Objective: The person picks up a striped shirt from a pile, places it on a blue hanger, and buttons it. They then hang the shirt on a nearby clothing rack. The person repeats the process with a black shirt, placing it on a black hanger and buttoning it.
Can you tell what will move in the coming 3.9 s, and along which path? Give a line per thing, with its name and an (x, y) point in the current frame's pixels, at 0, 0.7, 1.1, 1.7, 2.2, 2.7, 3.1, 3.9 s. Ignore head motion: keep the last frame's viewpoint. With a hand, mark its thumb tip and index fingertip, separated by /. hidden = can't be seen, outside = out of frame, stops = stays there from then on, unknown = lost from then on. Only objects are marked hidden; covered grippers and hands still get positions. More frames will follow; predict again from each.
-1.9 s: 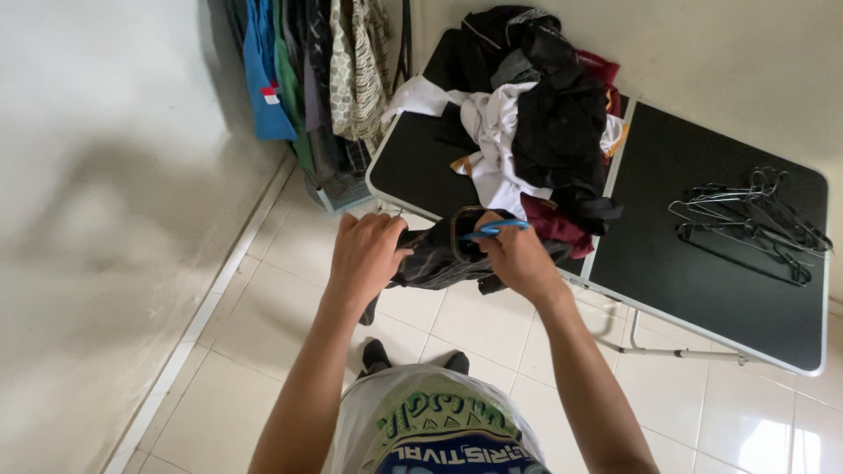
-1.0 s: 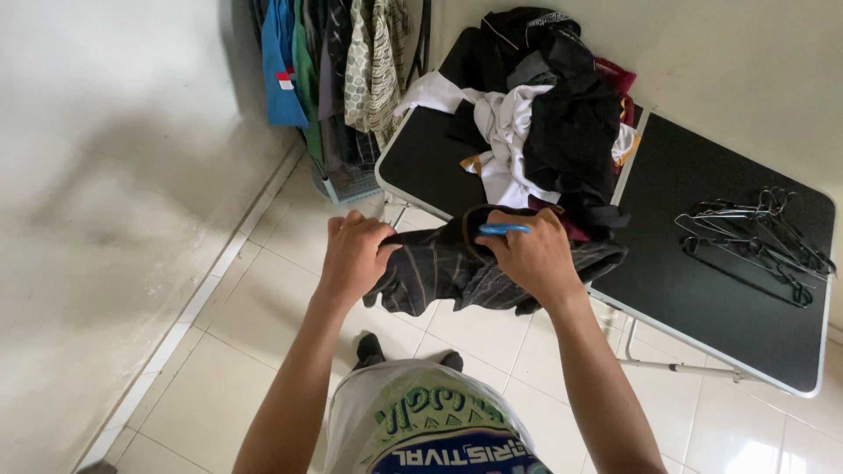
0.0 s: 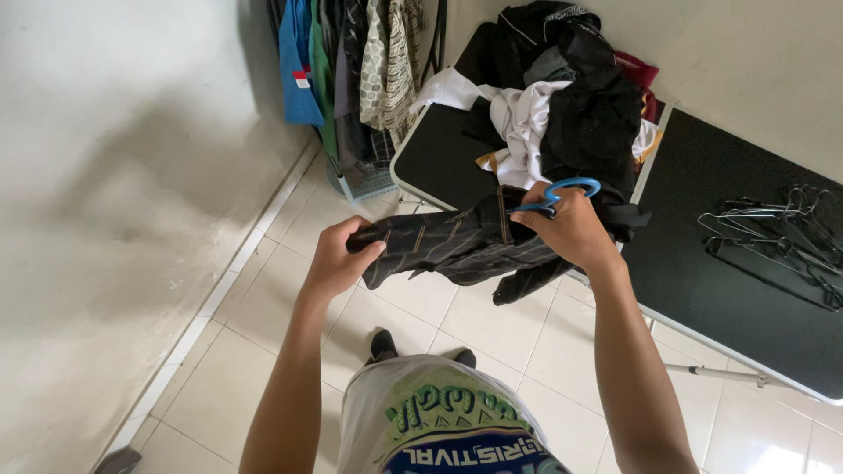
dark striped shirt: (474, 245) (453, 260) (453, 255) (464, 253) (464, 253) (451, 242) (450, 234) (446, 243)
blue plastic hanger: (547, 203) (529, 204) (532, 210) (470, 216) (499, 197) (516, 191) (528, 185) (527, 188)
left hand: (378, 242)/(374, 237) (357, 244)/(350, 238) (351, 238)/(347, 231) (441, 222)/(427, 224) (409, 224)/(393, 211) (339, 210)/(338, 210) (337, 208)/(336, 210) (323, 216)/(309, 249)
right hand: (513, 218)/(525, 213) (496, 218)/(521, 212) (497, 220)/(520, 223) (463, 225)/(466, 216) (482, 207)/(485, 204) (501, 202)/(500, 195) (508, 197)/(503, 192) (507, 202)/(503, 199)

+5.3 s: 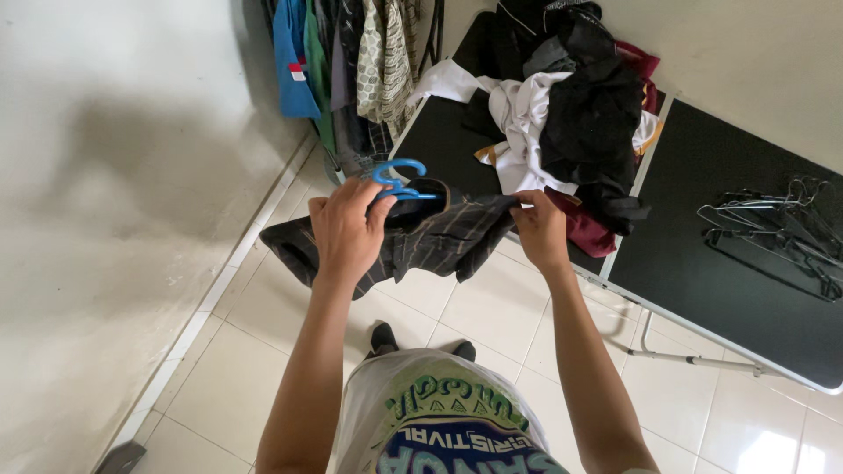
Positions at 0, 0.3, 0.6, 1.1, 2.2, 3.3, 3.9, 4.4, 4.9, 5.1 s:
dark striped shirt: (415, 240) (397, 236) (401, 233) (399, 248) (421, 248) (415, 258) (412, 245) (370, 250) (297, 230) (288, 198)
blue plastic hanger: (394, 188) (377, 186) (349, 179) (357, 181) (425, 207) (424, 204) (459, 177) (361, 194) (272, 147) (266, 116)
left hand: (391, 193)/(385, 186) (371, 189)/(369, 186) (352, 184)/(344, 188) (353, 187)/(350, 187) (414, 213)/(408, 209) (400, 220)/(383, 195) (314, 245)/(308, 241) (313, 247)/(310, 226) (248, 213)/(239, 208) (238, 186)/(226, 183)
right hand: (512, 209)/(515, 199) (516, 198)/(515, 194) (503, 204)/(511, 197) (507, 226)/(523, 214) (445, 227)/(443, 196) (441, 218)/(440, 206) (468, 197)/(467, 185) (379, 205)/(374, 190) (330, 162)/(336, 123) (341, 135)/(342, 99)

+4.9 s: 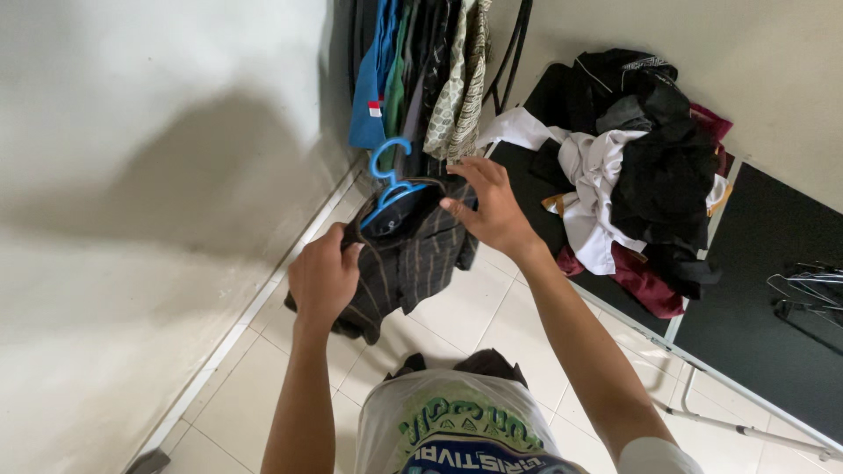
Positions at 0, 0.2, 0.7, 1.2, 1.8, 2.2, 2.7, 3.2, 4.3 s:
dark striped shirt: (402, 263) (394, 232) (438, 132) (459, 101) (456, 78) (459, 70) (472, 40) outside outside
blue plastic hanger: (391, 186) (389, 150) (453, 42) (461, 10) (439, 8) (449, 9) outside outside outside
left hand: (359, 243)/(350, 238) (354, 218)/(342, 214) (406, 136)/(392, 134) (429, 96)/(414, 95) (417, 74)/(414, 75) (426, 75)/(424, 74) (456, 50)/(451, 44) (495, 29)/(487, 11) outside
right hand: (442, 204)/(452, 169) (448, 180)/(453, 148) (481, 113)/(481, 84) (501, 70)/(501, 54) (498, 58)/(491, 36) (485, 54)/(476, 34) (493, 26)/(490, 9) (519, 2)/outside outside

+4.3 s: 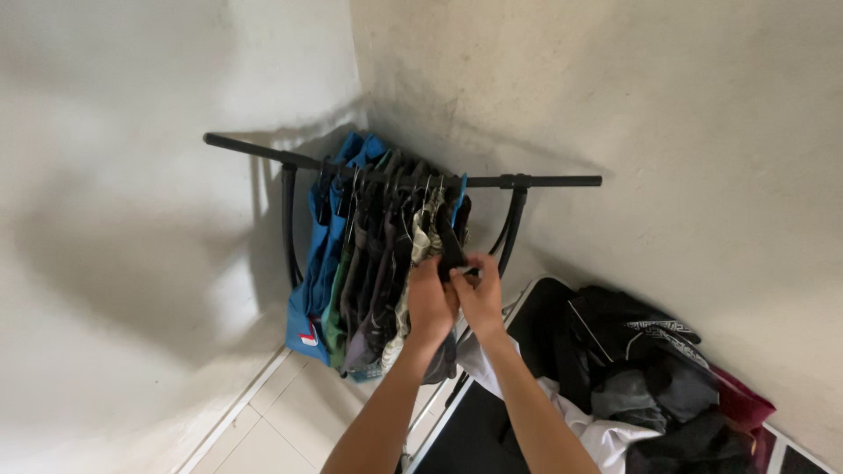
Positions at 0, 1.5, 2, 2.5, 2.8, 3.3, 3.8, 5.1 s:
left hand: (447, 279)/(442, 261) (420, 282)/(418, 283) (422, 288)/(420, 292) (420, 287)/(422, 284) (425, 292)/(424, 276) (457, 302)/(458, 288) (509, 361)/(514, 346) (586, 422)/(589, 415)
right hand: (454, 274)/(466, 259) (432, 283)/(441, 270) (434, 278)/(441, 273) (426, 280)/(436, 275) (446, 280)/(451, 284) (506, 294)/(501, 295) (560, 380)/(555, 376) (618, 455)/(620, 446)

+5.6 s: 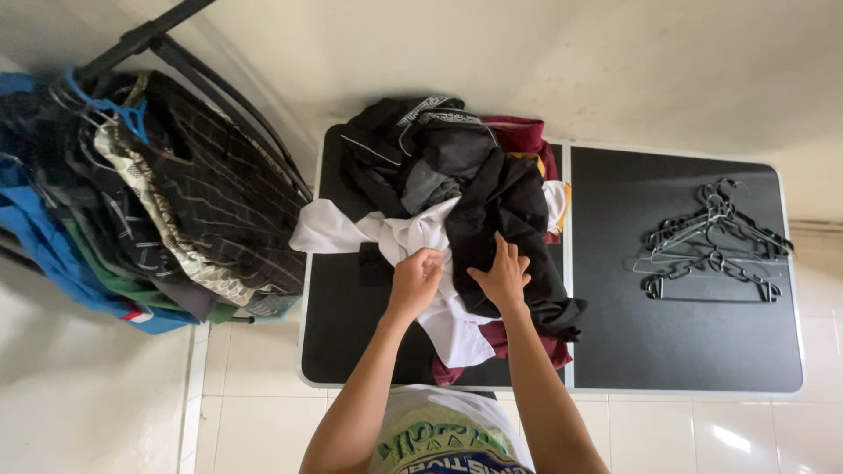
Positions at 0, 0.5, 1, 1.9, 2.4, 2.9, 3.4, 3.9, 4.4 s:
black shirt: (511, 237) (521, 260) (547, 303) (580, 325) (560, 316) (568, 307) (535, 292) (544, 310) (573, 282)
left hand: (440, 265)/(440, 255) (462, 251)/(455, 234) (506, 274)/(517, 260) (561, 324)/(567, 301) (480, 289)/(477, 273) (529, 280)/(518, 272) (545, 308)/(549, 279) (514, 262)/(528, 245) (528, 234)/(506, 209)
right hand: (472, 273)/(496, 238) (451, 304)/(452, 288) (528, 274)/(507, 250) (552, 258)/(540, 245) (603, 226)/(616, 219) (602, 218)/(607, 207) (535, 257)/(532, 242) (562, 281)/(552, 250) (637, 228)/(635, 209)

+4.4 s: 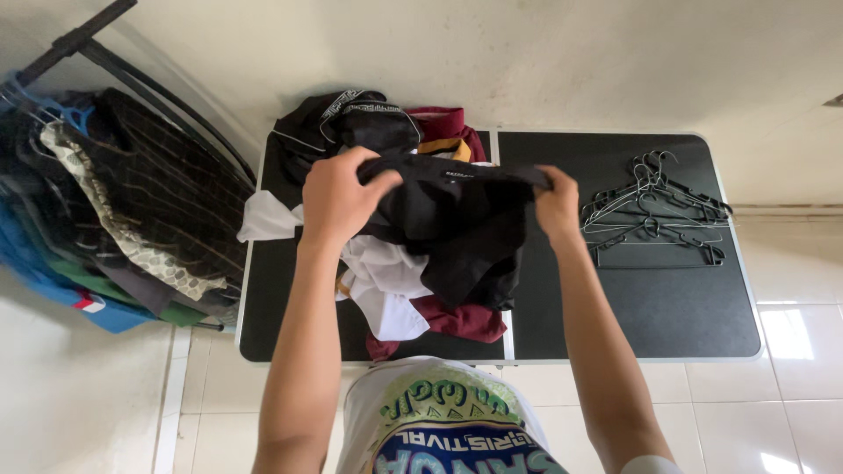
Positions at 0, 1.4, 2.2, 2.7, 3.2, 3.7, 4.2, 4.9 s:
black shirt: (454, 224) (432, 234) (430, 252) stops
left hand: (397, 179)/(376, 159) (325, 209)/(319, 206) (313, 164)/(310, 166) (334, 168)/(330, 154) (422, 179)/(422, 160) (520, 197)/(523, 190) (606, 255)/(604, 244) (627, 289)/(633, 252)
right hand: (536, 183)/(532, 166) (546, 156)/(545, 149) (527, 175)/(524, 172) (517, 175)/(526, 156) (471, 180)/(472, 165) (549, 195)/(543, 187) (625, 257)/(622, 245) (647, 289)/(643, 283)

